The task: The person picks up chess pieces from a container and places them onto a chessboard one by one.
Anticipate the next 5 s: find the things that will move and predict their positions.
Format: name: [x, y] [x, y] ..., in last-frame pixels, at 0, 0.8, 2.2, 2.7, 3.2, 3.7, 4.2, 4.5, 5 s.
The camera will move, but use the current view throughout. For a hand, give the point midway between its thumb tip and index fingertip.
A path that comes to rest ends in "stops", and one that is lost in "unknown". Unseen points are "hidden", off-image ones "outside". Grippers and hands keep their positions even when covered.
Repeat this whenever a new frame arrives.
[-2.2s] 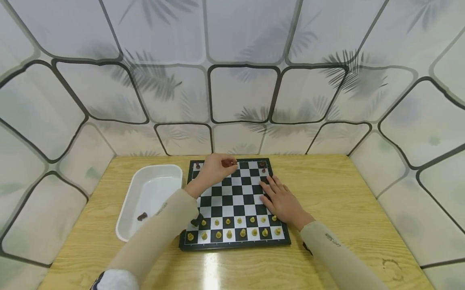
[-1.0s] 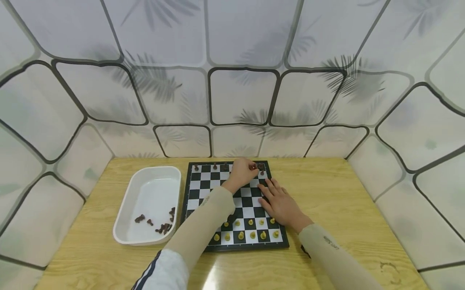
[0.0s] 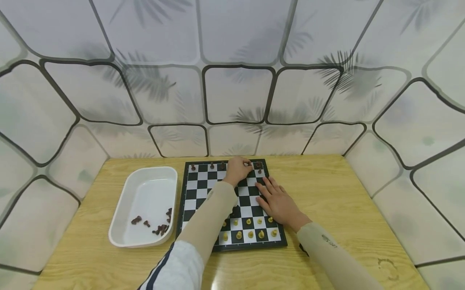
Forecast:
left hand: [252, 167] [252, 167] [231, 157] [210, 159] [185, 169] [170, 179] [167, 202] [170, 210] [171, 217]

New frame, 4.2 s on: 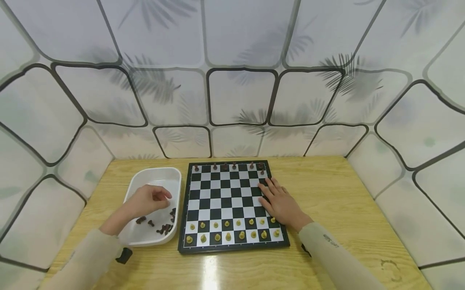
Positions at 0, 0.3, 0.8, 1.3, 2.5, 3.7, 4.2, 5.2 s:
dark brown chess pawn: [172, 220] [172, 220] [171, 219] [171, 218] [168, 199] [206, 176] [221, 175] [251, 171]
left hand: [171, 202] [174, 210] [175, 217] [173, 221] [171, 200] [209, 179] [225, 177] [253, 172]

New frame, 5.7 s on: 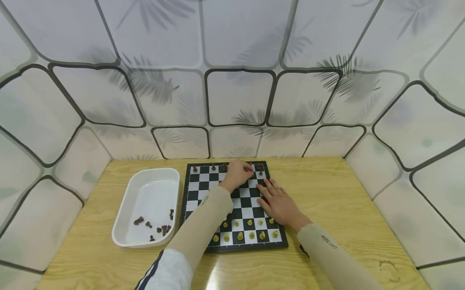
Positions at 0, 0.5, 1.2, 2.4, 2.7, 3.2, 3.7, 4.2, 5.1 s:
left hand: [253, 171] [253, 172] [254, 173] [213, 170] [205, 174] [187, 178] [168, 187] [170, 206] [173, 215]

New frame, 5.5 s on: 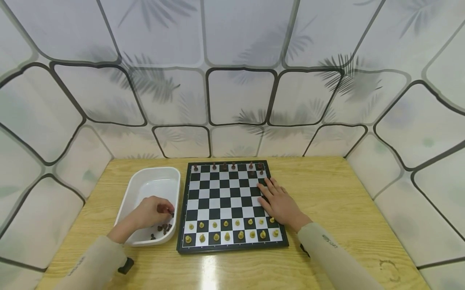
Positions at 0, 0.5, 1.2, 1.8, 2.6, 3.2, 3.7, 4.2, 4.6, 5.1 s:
dark brown chess pawn: [171, 211] [168, 209] [158, 200] [159, 185] [192, 173] [217, 170] [232, 170] [241, 170] stops
left hand: [173, 215] [171, 212] [167, 203] [168, 182] [196, 174] [220, 170] [235, 170] [244, 171] stops

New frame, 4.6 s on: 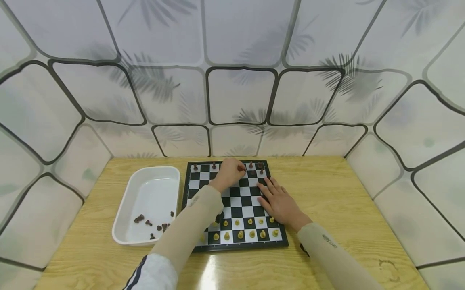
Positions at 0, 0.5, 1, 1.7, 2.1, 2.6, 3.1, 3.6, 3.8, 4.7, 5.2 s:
left hand: [246, 170] [244, 172] [244, 172] [243, 169] [228, 163] [193, 163] [166, 176] [157, 187] [156, 191] [157, 208] [158, 212]

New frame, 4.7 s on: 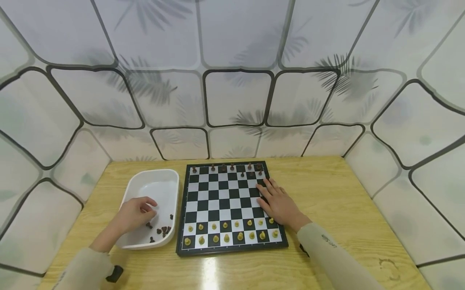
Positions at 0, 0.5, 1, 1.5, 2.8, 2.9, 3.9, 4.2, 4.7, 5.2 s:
dark brown chess pawn: [149, 226] [149, 226] [149, 226] [147, 220] [145, 208] [147, 202] [173, 179] [186, 172] [205, 168] [222, 170]
left hand: [156, 210] [158, 214] [158, 221] [153, 225] [155, 210] [156, 203] [178, 178] [190, 173] [209, 169] [226, 171]

